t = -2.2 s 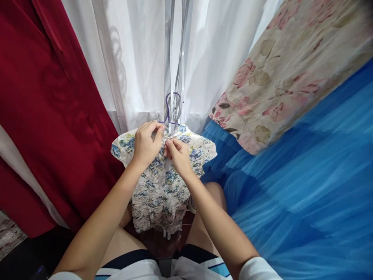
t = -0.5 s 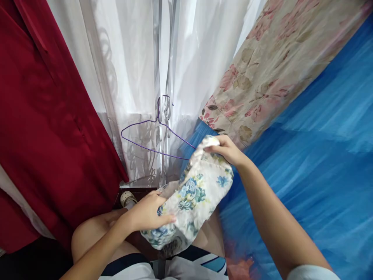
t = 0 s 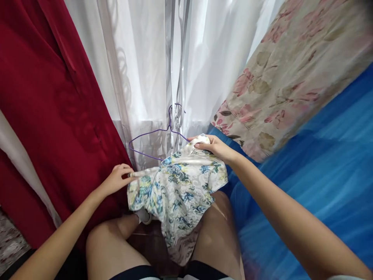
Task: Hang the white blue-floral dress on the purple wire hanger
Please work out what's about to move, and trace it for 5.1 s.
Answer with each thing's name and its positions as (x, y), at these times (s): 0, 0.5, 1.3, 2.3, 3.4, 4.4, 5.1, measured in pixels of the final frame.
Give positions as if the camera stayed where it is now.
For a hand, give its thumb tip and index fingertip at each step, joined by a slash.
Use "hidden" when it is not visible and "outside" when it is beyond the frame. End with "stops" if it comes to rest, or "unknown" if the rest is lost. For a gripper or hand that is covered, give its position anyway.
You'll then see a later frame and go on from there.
white blue-floral dress: (177, 191) (177, 180) (173, 195) (169, 201) (177, 203) (172, 193) (184, 182)
purple wire hanger: (169, 142) (171, 140) (145, 136) (192, 150) (182, 152) (185, 146) (185, 146)
left hand: (136, 178)/(135, 177) (142, 141)/(140, 134) (149, 128)/(148, 132) (131, 158)/(149, 156) (150, 212)/(146, 205) (165, 238)/(161, 228) (186, 223)/(189, 229)
right hand: (196, 148)/(190, 141) (195, 145)/(191, 147) (200, 144)/(187, 151) (221, 181)/(226, 154) (226, 176)/(223, 146) (186, 211)/(185, 216) (189, 207)/(194, 221)

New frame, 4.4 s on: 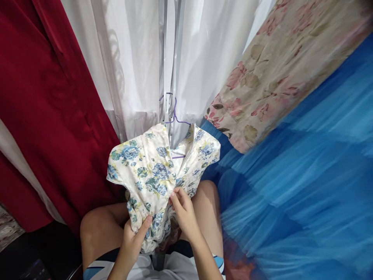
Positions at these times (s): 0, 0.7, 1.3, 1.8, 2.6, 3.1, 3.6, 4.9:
white blue-floral dress: (160, 177) (172, 168) (169, 179) (169, 168) (186, 162) (191, 171) (175, 217) (160, 170)
left hand: (152, 215)/(149, 208) (172, 203)/(174, 208) (165, 169)/(168, 159) (139, 124)/(141, 125) (168, 164)/(171, 166) (192, 187)/(198, 183) unknown
right hand: (172, 192)/(171, 197) (174, 188)/(178, 200) (175, 135)/(176, 142) (177, 155)/(180, 161) (190, 183)/(191, 189) (180, 189)/(178, 189) (195, 220)/(186, 208) (203, 141)/(208, 128)

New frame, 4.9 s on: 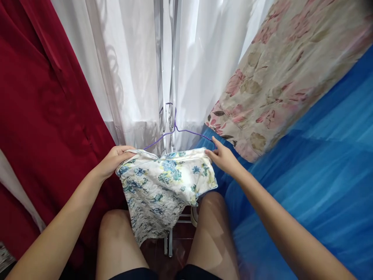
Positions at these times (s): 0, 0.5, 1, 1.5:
white blue-floral dress: (163, 187) (144, 202) (157, 209) (168, 191)
left hand: (137, 155)/(140, 155) (143, 161)/(142, 163) (137, 165)/(124, 171) (142, 163)/(133, 173)
right hand: (207, 152)/(211, 138) (172, 192)/(174, 177) (192, 198)/(196, 194) (205, 153)/(203, 139)

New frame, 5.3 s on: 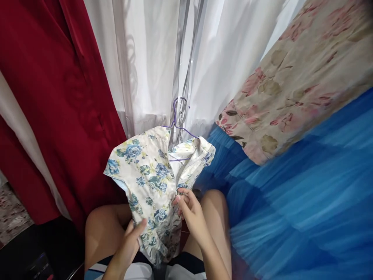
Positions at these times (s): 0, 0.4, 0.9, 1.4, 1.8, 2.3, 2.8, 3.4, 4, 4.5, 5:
white blue-floral dress: (156, 187) (159, 189) (168, 176) (164, 181) (166, 182) (169, 171) (174, 226) (203, 208) (175, 188) (171, 171) (172, 175)
purple wire hanger: (175, 138) (175, 138) (175, 138) (175, 138) (175, 138) (175, 138) (175, 138) (175, 138) (169, 136) (172, 131) (173, 135)
left hand: (145, 214)/(147, 203) (140, 213)/(134, 205) (172, 207)/(172, 209) (174, 208)/(174, 211) (173, 145)/(175, 146) (123, 148)/(123, 150) (182, 183)/(185, 186) (175, 210)/(170, 221) (140, 186)/(136, 191) (134, 137)/(138, 136) (140, 128)/(137, 132)
right hand: (179, 196)/(178, 194) (178, 203)/(182, 217) (172, 199)/(173, 206) (175, 144)/(174, 149) (174, 148)/(176, 153) (170, 173)/(173, 177) (172, 210)/(170, 196) (217, 173)/(222, 179) (194, 147)/(189, 141) (197, 146)/(195, 145) (219, 140)/(204, 148)

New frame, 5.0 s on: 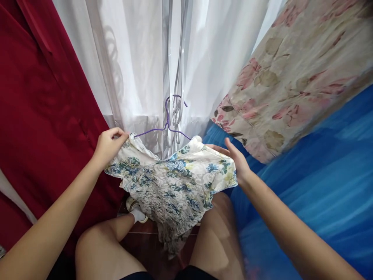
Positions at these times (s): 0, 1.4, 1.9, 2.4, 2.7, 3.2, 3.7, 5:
white blue-floral dress: (172, 187) (170, 196) (175, 207) (168, 195) (168, 198) (187, 184) (181, 191) (180, 188)
purple wire hanger: (168, 138) (198, 139) (184, 144) stops
right hand: (221, 141)/(205, 151) (220, 173)/(229, 142) (237, 184)/(240, 160) (183, 215)/(183, 229) (188, 215)/(189, 229) (185, 221)/(188, 233) (184, 156)/(185, 161) (181, 176)/(188, 185)

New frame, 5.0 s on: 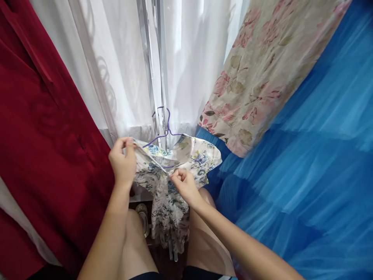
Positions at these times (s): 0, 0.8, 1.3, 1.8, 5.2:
white blue-floral dress: (169, 185) (189, 197) (181, 237) (184, 224) hidden
left hand: (131, 141)/(133, 143) (170, 186)/(174, 191) (172, 209)/(177, 196) (151, 241)/(141, 250) unknown
right hand: (171, 175)/(177, 182) (199, 204)/(200, 207) (192, 227)/(181, 220) (203, 190)/(203, 187) outside/(162, 258)

